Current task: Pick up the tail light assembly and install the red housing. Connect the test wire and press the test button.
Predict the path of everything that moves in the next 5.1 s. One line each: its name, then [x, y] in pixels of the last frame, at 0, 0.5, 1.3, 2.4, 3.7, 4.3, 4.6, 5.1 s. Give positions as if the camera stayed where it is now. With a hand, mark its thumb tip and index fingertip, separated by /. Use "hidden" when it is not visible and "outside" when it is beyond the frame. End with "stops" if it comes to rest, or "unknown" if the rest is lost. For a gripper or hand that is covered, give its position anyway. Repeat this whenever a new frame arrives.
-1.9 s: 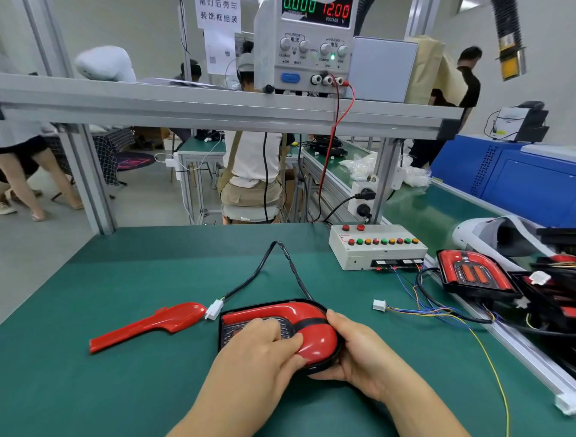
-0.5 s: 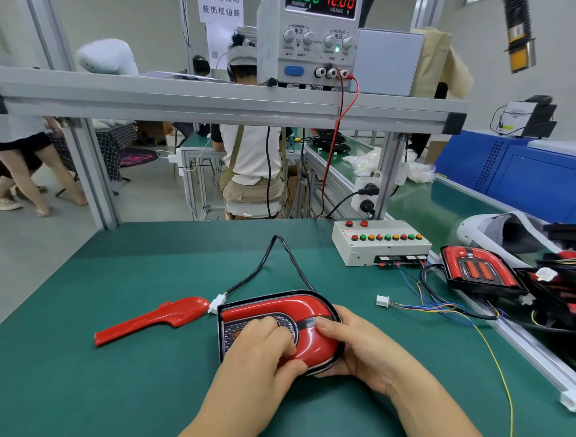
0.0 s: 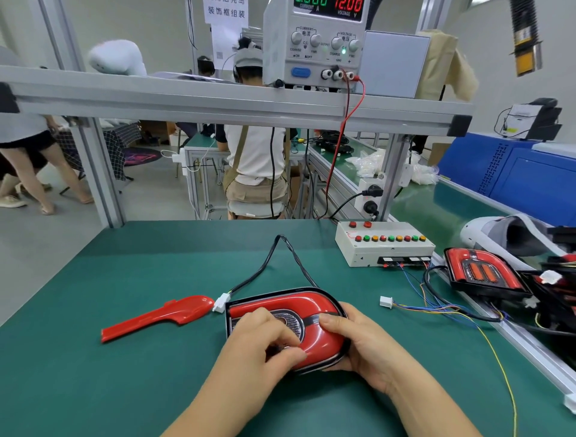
red and black tail light assembly: [290, 326] [298, 313] [306, 315] [305, 353] stops
multicolored test wire with white connector: [387, 302] [387, 302] [387, 302] [387, 302] [387, 302] [387, 302] [388, 303] [387, 281]
left hand: [306, 354]/[298, 351] [283, 330]/[277, 320] [290, 350]/[285, 325] [277, 335]/[275, 341] [235, 268]/[228, 269] [231, 199]/[230, 195] [257, 176]/[269, 170] [309, 219]/[319, 218]
right hand: [315, 323]/[311, 309] [330, 306]/[324, 297] [357, 282]/[340, 286] [334, 301]/[331, 296] [356, 295]/[340, 307] [395, 288]/[388, 280] [387, 302]/[390, 295] [387, 286]/[391, 285]

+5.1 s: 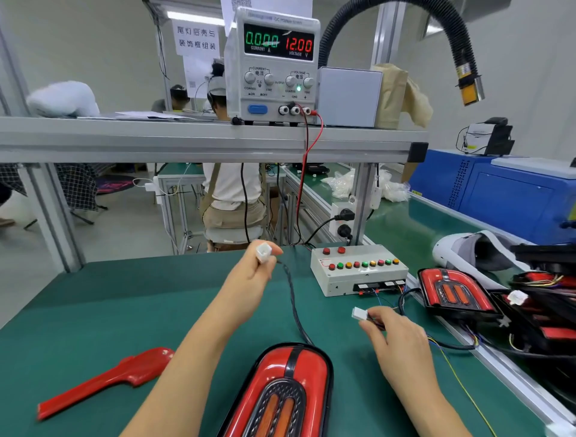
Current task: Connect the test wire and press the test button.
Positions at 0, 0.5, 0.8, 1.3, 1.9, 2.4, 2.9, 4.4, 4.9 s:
red and black tail light assembly: [283, 400] [283, 400] [283, 400] [283, 400] [283, 400] [283, 400] [283, 400] [271, 325] [275, 336]
multicolored test wire with white connector: [360, 314] [356, 314] [350, 318] [344, 327] [346, 328] [348, 332] [345, 338] [357, 332] [359, 332]
left hand: [274, 257]/[283, 256] [315, 301]/[319, 290] [317, 304]/[319, 306] [326, 319]/[332, 317] [339, 324]/[340, 321] [343, 324]/[345, 323] [337, 331]/[340, 334] [253, 317]/[264, 329] [238, 332]/[255, 333]
right hand: [361, 319]/[365, 317] [362, 322]/[359, 317] [355, 324]/[355, 323] [348, 326]/[343, 320] [348, 329]/[343, 321] [349, 331]/[343, 326] [349, 335]/[344, 334] [344, 346]/[340, 356] [345, 357]/[346, 363]

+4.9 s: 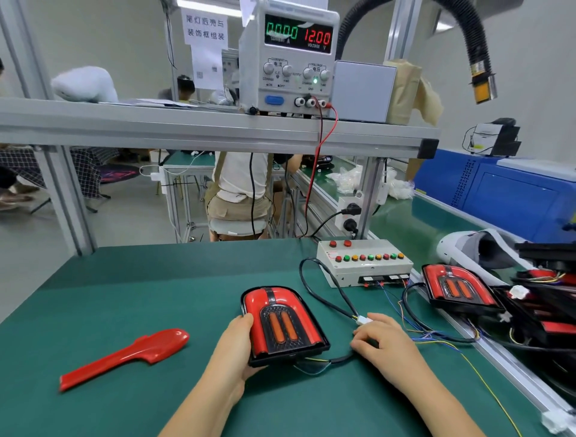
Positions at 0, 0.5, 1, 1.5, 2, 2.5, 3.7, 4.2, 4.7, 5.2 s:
left hand: [249, 316]/[265, 318] [251, 317]/[268, 315] [250, 316]/[270, 315] [258, 306]/[261, 309] [264, 304]/[253, 304] [266, 306]/[258, 305] [265, 303]/[253, 302] [266, 304]/[255, 304] [265, 304]/[254, 303] [262, 302]/[251, 303]
right hand: [350, 344]/[352, 349] [317, 306]/[315, 322] [277, 287]/[282, 306] [314, 284]/[314, 297] [362, 284]/[353, 261] [354, 279]/[345, 253] [361, 277]/[337, 250] stops

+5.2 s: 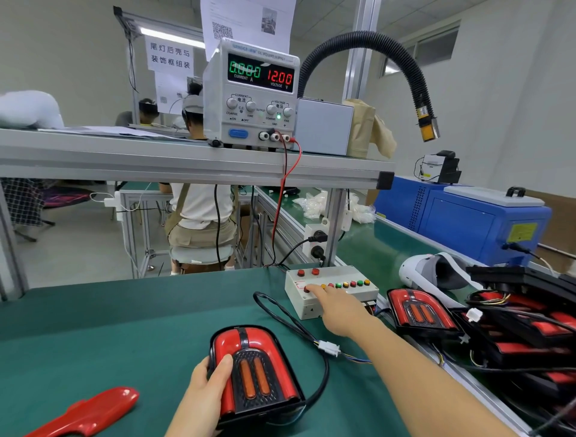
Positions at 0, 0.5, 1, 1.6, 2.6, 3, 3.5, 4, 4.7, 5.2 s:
left hand: [225, 346]/[214, 347] [224, 348]/[214, 348] [227, 348]/[217, 346] [228, 350]/[221, 351] [217, 351]/[223, 350] [217, 350]/[221, 351] [220, 360]/[227, 358] [214, 352]/[221, 350] [216, 349]/[218, 347] unknown
right hand: [328, 309]/[307, 282] [327, 311]/[308, 279] [335, 308]/[304, 280] [333, 307]/[302, 281] [336, 318]/[314, 288] [345, 302]/[327, 276] [345, 303]/[319, 282] [347, 309]/[323, 282] [379, 301]/[364, 275] [381, 300]/[362, 276]

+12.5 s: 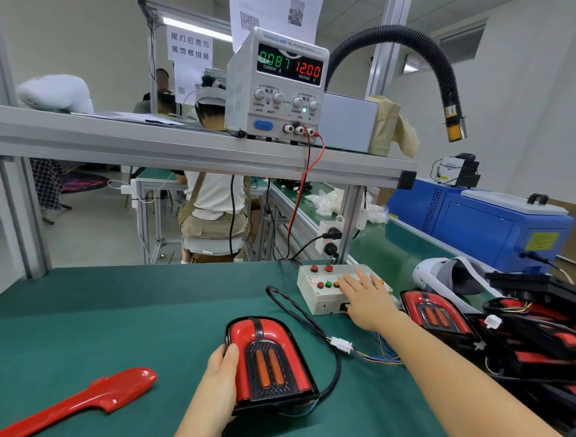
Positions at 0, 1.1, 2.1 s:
left hand: [231, 338]/[233, 336] [231, 337]/[229, 338] [235, 343]/[244, 347]
right hand: [349, 300]/[339, 273] [343, 301]/[321, 275] [346, 296]/[319, 277]

